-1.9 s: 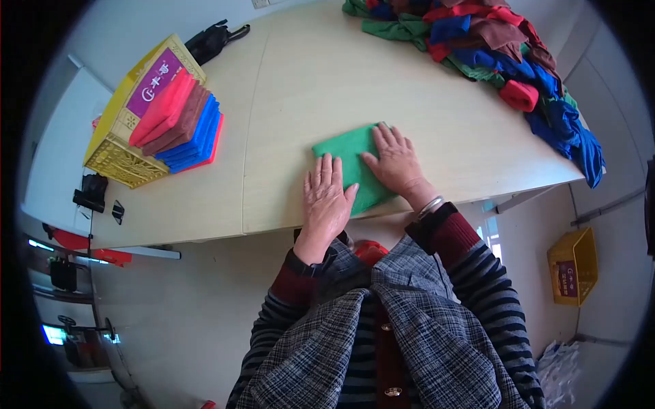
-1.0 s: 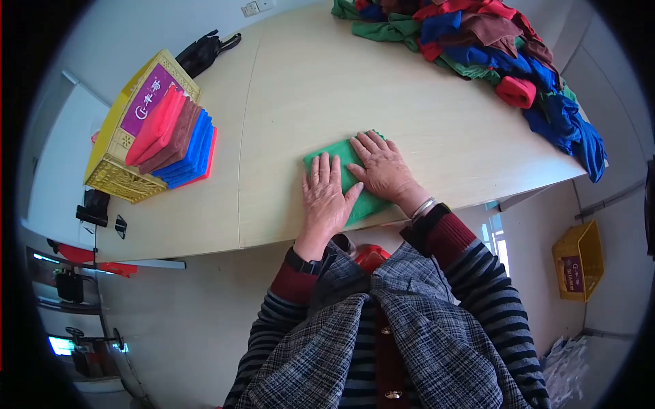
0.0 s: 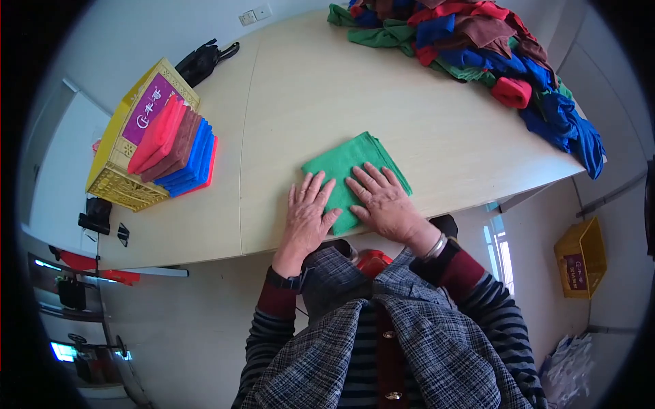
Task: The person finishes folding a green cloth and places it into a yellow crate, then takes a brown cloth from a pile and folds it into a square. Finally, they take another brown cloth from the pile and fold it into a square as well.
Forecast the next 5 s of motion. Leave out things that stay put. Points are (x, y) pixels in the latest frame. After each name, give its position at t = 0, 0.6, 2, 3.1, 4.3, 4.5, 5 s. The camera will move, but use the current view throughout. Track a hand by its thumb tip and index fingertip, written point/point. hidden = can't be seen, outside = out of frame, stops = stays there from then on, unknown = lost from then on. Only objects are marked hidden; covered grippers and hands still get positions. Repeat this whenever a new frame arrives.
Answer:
green cloth: (355, 181) (368, 187) (363, 180) (365, 180) (362, 187) (349, 200) (324, 223)
left hand: (343, 210)/(330, 179) (374, 237)/(363, 203) (370, 178)/(345, 154) (363, 198)/(350, 172) (342, 226)/(332, 197) (313, 238)/(296, 222) (304, 240)/(320, 237)
right hand: (355, 208)/(351, 177) (373, 202)/(370, 180) (366, 173)/(375, 143) (373, 189)/(374, 162) (370, 212)/(371, 184) (358, 235)/(358, 211) (336, 218)/(329, 188)

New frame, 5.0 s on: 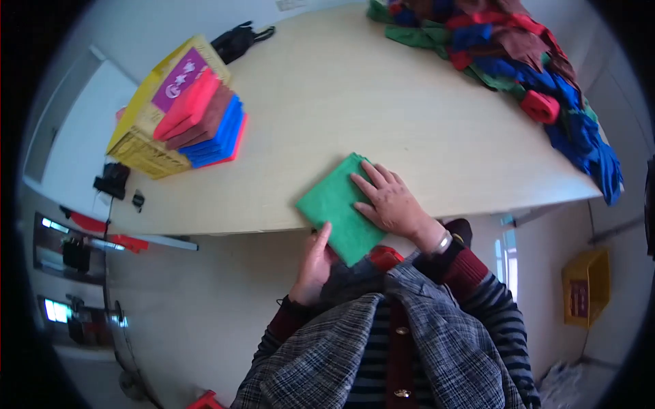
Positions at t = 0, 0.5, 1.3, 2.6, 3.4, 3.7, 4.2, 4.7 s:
green cloth: (346, 208) (247, 159) (182, 95) stops
brown cloth: hidden hidden hidden hidden (521, 66) (462, 151) (464, 160) (464, 160)
left hand: (325, 222)/(340, 221) (226, 155)/(234, 148) (160, 101)/(168, 101) (326, 193)/(331, 202) (340, 180)/(341, 187) (409, 188)/(407, 184) (523, 297)/(498, 313) (547, 231)/(530, 260)
right hand: (359, 204)/(356, 174) (400, 192)/(399, 172) (402, 192)/(398, 171) (537, 89)/(532, 91) (466, 64)/(459, 67) (451, 110)/(435, 108) (519, 48)/(503, 54) (536, 84)/(515, 85)

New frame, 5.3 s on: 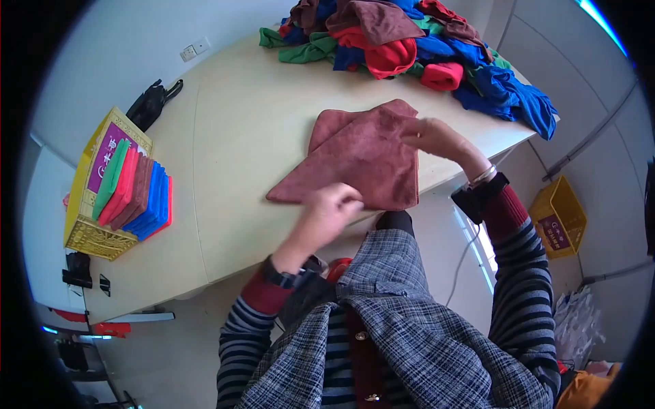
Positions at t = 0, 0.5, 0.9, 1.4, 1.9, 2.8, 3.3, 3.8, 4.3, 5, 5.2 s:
brown cloth: (358, 160) (358, 157) (307, 130) (223, 127) (286, 191) (264, 193) (261, 188) (257, 184) (245, 186) (267, 190) (273, 192)
left hand: (356, 206)/(355, 193) (395, 199)/(394, 190) (266, 92)/(274, 88) (126, 82)/(144, 70) (245, 152)/(239, 161) (295, 172)/(290, 175) (307, 174)/(301, 171) (307, 171)/(304, 166) (300, 174)/(295, 168) (274, 154)/(276, 149) (245, 129)/(251, 120)
right hand: (404, 141)/(401, 134) (410, 123)/(406, 113) (372, 122)/(367, 114) (365, 89)/(361, 99) (350, 133)/(348, 141) (315, 160)/(314, 165) (314, 171)/(313, 173) (317, 169)/(316, 169) (312, 169)/(310, 171) (311, 172)/(311, 176) (311, 179)/(310, 180)

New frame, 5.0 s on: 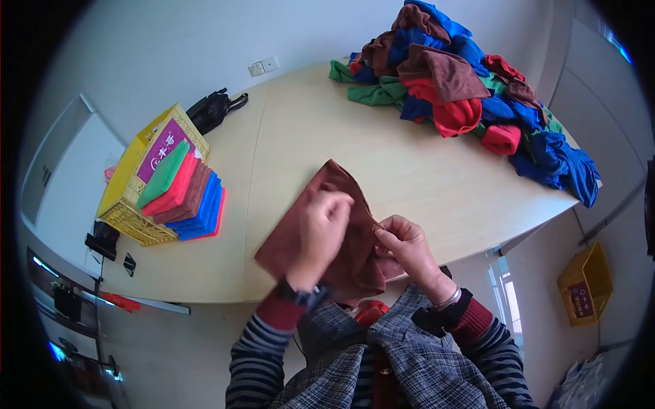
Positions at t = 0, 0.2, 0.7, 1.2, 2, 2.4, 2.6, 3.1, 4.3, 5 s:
brown cloth: (333, 237) (334, 237) (338, 237) (340, 200) (356, 216) (271, 210) (256, 210) (381, 134) (358, 228) (357, 221)
left hand: (344, 204)/(346, 199) (313, 167)/(320, 159) (294, 164)/(299, 165) (207, 155)/(197, 149) (191, 161)/(185, 161) (167, 119)/(173, 115) (180, 102)/(186, 99) (273, 65)/(282, 57) (315, 226)/(314, 208) (356, 302)/(365, 278)
right hand: (377, 229)/(376, 232) (376, 236)/(374, 236) (412, 223)/(411, 220) (481, 134)/(478, 130) (473, 123)/(465, 111) (322, 240)/(319, 236) (295, 238)/(295, 235) (470, 134)/(465, 120) (395, 253)/(395, 241) (380, 181)/(382, 163)

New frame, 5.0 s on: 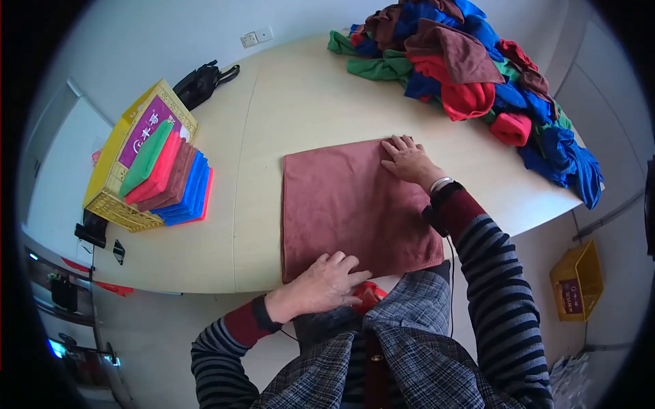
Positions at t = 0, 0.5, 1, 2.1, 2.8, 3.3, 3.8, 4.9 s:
brown cloth: (356, 210) (356, 210) (355, 213) (361, 221) (361, 224) (356, 224) (362, 237) (247, 191)
left hand: (355, 301)/(365, 274) (319, 188)/(311, 161) (339, 217)/(335, 185) (306, 290)/(307, 269) (309, 289)/(307, 275) (285, 286)/(285, 279) (280, 254)/(280, 254) (167, 58)/(168, 49)
right hand: (382, 164)/(385, 144) (363, 176)/(368, 149) (364, 229)/(364, 197) (440, 273)/(440, 239) (440, 255)/(434, 244) (445, 245)/(440, 240) (440, 221)/(431, 220) (341, 253)/(326, 252)

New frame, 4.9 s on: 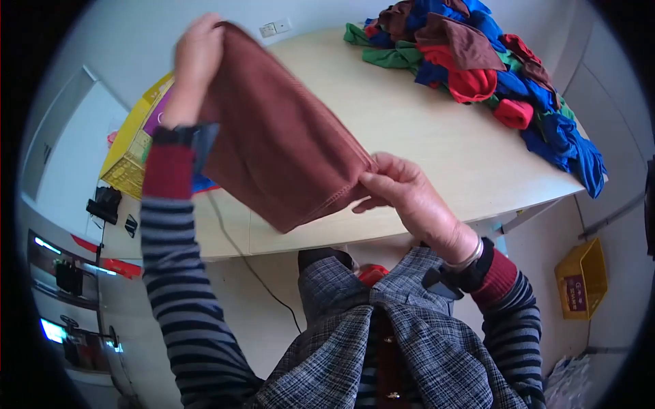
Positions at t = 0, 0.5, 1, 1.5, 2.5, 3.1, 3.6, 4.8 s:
brown cloth: (278, 138) (377, 168) (384, 170) (386, 174) (375, 171) (377, 116) (369, 101) (352, 176)
left hand: (220, 25)/(221, 18) (404, 206)/(408, 195) (423, 217)/(427, 209) (419, 230)/(425, 223) (289, 212)/(290, 206) (222, 84)/(230, 73) (235, 52)/(240, 47) (313, 224)/(320, 207)
right hand: (362, 171)/(349, 174) (434, 229)/(426, 231) (433, 226)/(423, 232) (435, 224)/(423, 232) (437, 216)/(433, 224) (518, 63)/(503, 71) (469, 26)/(462, 32) (367, 245)/(362, 255)

